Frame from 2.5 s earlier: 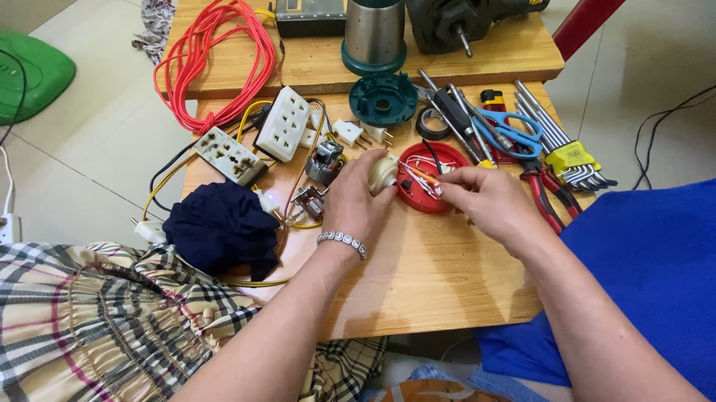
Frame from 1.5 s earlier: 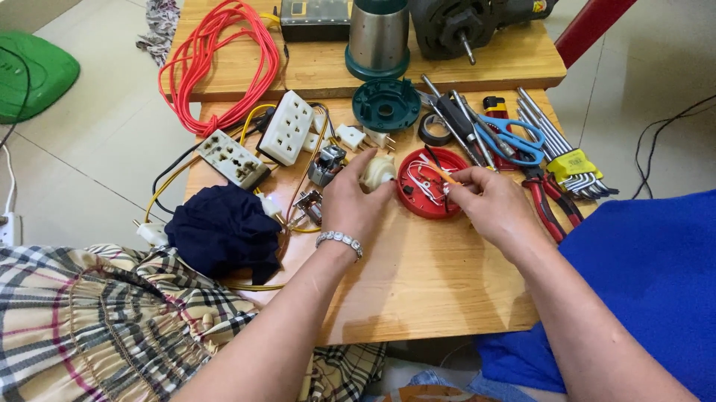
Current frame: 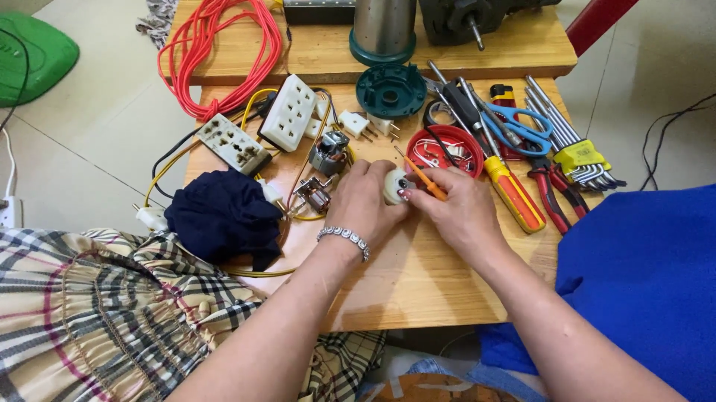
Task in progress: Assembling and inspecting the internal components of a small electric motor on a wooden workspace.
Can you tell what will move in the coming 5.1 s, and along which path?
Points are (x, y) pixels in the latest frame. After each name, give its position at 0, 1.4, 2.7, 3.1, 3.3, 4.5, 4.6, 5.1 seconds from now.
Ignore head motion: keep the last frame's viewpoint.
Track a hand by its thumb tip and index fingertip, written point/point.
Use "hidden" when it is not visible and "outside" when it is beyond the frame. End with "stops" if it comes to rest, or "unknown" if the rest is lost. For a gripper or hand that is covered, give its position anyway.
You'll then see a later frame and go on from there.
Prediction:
small orange tester screwdriver: (423, 178) (456, 194) (461, 162) (459, 163) (459, 162) (444, 181) stops
white plastic ring cover with tabs: (397, 186) (436, 228) stops
round cream plastic gear with metal hub: (394, 188) (399, 189) (399, 150) (396, 153) (396, 155) (408, 224) (408, 226) (397, 232)
left hand: (409, 206)/(391, 167) (408, 214)/(393, 176) (382, 131)/(408, 166) (376, 135)/(410, 167) (380, 137)/(408, 170) (409, 244)/(407, 210) (405, 246)/(407, 213) (361, 199)/(360, 170)
right hand: (407, 196)/(411, 178) (456, 217)/(457, 207) (452, 183)/(449, 174) (453, 184)/(449, 176) (453, 185)/(449, 177) (437, 205)/(439, 208) stops

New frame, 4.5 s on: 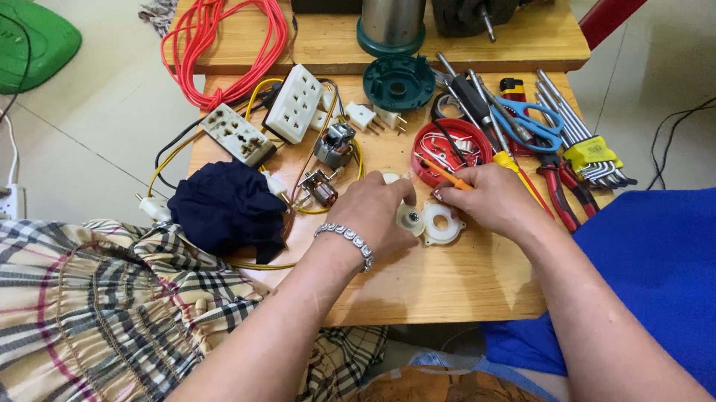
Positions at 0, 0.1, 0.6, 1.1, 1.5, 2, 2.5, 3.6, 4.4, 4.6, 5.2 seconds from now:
small orange tester screwdriver: (447, 175) (448, 175) (447, 176) (450, 175) (490, 150) (484, 152) (499, 149) (625, 127) (609, 109) (593, 106) (573, 118)
motor rotor with metal bracket: (319, 188) (319, 188) (325, 194) (331, 200) stops
hex key set in yellow holder: (585, 150) (585, 150) (585, 150) (585, 150) (585, 150) (585, 150) (585, 150) (588, 150) (583, 131) (567, 131) (555, 133)
left hand: (411, 239)/(410, 205) (407, 242)/(409, 208) (362, 193)/(362, 163) (337, 202)/(302, 164) (334, 183)/(298, 170) (320, 172)/(300, 174) (316, 172)/(309, 175) (322, 174)/(308, 178) stops
right hand: (440, 200)/(442, 203) (441, 200)/(442, 201) (442, 201)/(440, 201) (444, 199)/(443, 199) (477, 177)/(483, 190) (481, 172)/(482, 179) (501, 162)/(504, 172) (589, 154)/(620, 157) (569, 134)/(607, 151) (556, 131)/(590, 149) (537, 145)/(568, 144)

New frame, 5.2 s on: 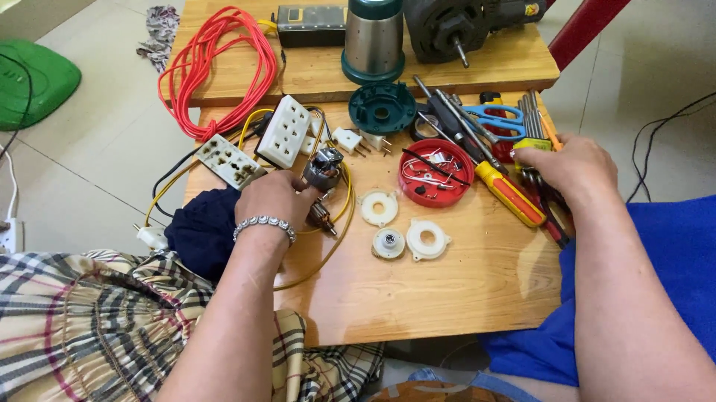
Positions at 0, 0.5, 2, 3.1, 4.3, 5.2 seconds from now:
small orange tester screwdriver: (549, 130) (521, 111) (604, 97) (568, 114) (564, 81) (484, 106)
hex key set in yellow holder: (534, 144) (530, 159) (530, 159) (530, 159) (534, 106) (530, 105)
blue-handled scissors: (490, 119) (490, 115) (549, 122) (479, 89) stops
right hand: (517, 156)/(547, 154) (513, 131)/(528, 112) (578, 130)/(596, 127) (543, 125)/(575, 142) (549, 98)/(556, 94) (468, 121)/(487, 115)

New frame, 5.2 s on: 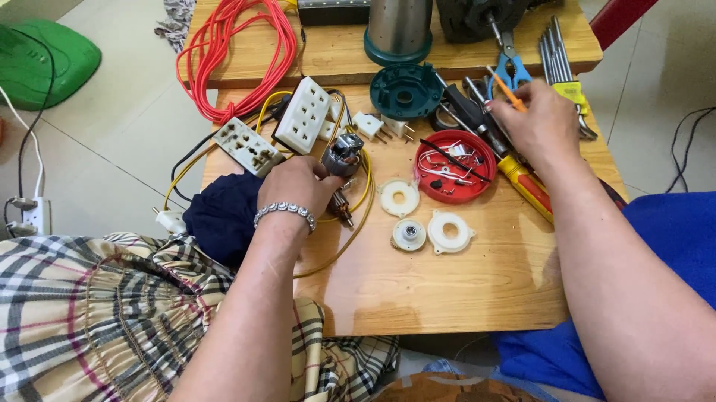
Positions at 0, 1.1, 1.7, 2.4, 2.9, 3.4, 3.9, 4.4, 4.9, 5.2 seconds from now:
small orange tester screwdriver: (510, 94) (555, 106) (484, 101) (555, 113) (530, 105) (470, 168) (422, 171) (437, 158) (451, 155) (443, 155)
motor rotor with metal bracket: (338, 204) (338, 207) (339, 206) (341, 206) (337, 205) (366, 206) (387, 185) (406, 161) (413, 159) (402, 177)
black-handled screwdriver: (464, 108) (464, 108) (464, 106) (539, 109) (537, 112) (532, 117) stops
long steel socket rod: (487, 108) (535, 110) (540, 151) stops
left hand: (335, 183)/(327, 183) (338, 185)/(323, 190) (336, 185)/(326, 183) (336, 186)/(325, 186) (327, 183)/(326, 186) (363, 185)/(366, 185) (377, 167)/(384, 163) (371, 134)/(384, 118) (386, 147)/(388, 130) (393, 147)/(397, 133)
right hand: (493, 110)/(512, 103) (541, 136)/(557, 124) (476, 123)/(487, 109) (535, 132)/(562, 125) (524, 128)/(525, 134) (453, 188)/(457, 183) (399, 177)/(401, 180) (412, 184)/(415, 161) (424, 188)/(432, 156) (414, 188)/(418, 158)

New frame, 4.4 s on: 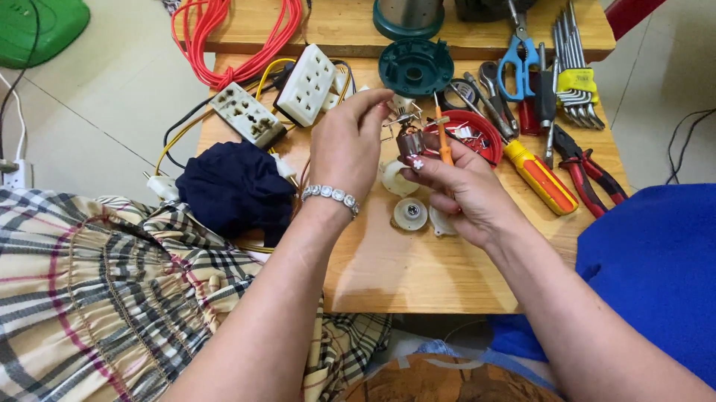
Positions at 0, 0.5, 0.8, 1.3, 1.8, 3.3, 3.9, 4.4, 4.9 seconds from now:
small orange tester screwdriver: (443, 140) (457, 137) (449, 136) (459, 135) (476, 132) (458, 153) stops
motor rotor with metal bracket: (411, 141) (418, 140) (405, 158) (406, 151) (420, 132) (428, 118) stops
left hand: (377, 110)/(391, 95) (391, 125)/(394, 109) (398, 126)/(403, 111) (377, 99)/(381, 93) (383, 122)/(387, 130) (425, 140)/(414, 105) (430, 137)/(418, 100) stops
right hand: (415, 166)/(420, 142) (428, 170)/(437, 138) (417, 170)/(423, 139) (432, 147)/(431, 136) (448, 135)/(449, 130) (448, 139)/(443, 138) (451, 135)/(438, 139) stops

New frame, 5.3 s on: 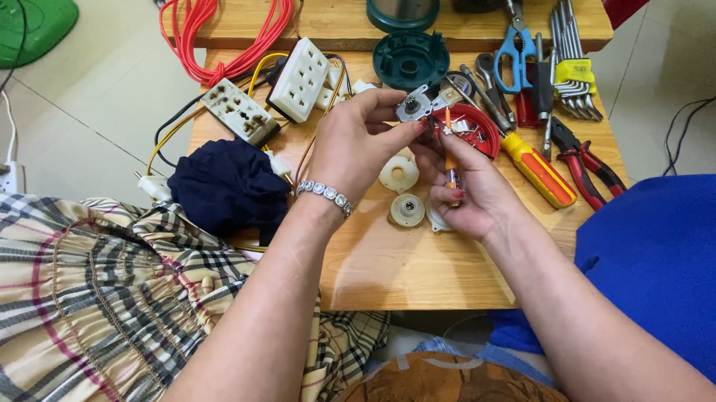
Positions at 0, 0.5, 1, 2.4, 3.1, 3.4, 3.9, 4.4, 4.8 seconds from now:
small orange tester screwdriver: (450, 154) (447, 159) (448, 159) (446, 160) (447, 160) (448, 159) (448, 160) (459, 137) (472, 117)
motor rotor with metal bracket: (418, 108) (425, 120) (432, 120) (433, 130) (433, 130) (433, 130) (434, 130) (431, 130) (422, 134)
left hand: (425, 131)/(406, 98) (424, 145)/(419, 100) (423, 143)/(416, 79) (425, 151)/(411, 101) (426, 155)/(412, 105) (426, 154)/(413, 104) (426, 157)/(414, 107) (434, 159)/(427, 102) (427, 177)/(404, 104)
right hand: (443, 130)/(429, 135) (444, 137)/(433, 136) (445, 133)/(438, 138) (439, 138)/(437, 141) (444, 140)/(438, 141) (443, 138)/(437, 138) (442, 139)/(436, 139) (448, 124)/(450, 128) (437, 130)/(443, 97)

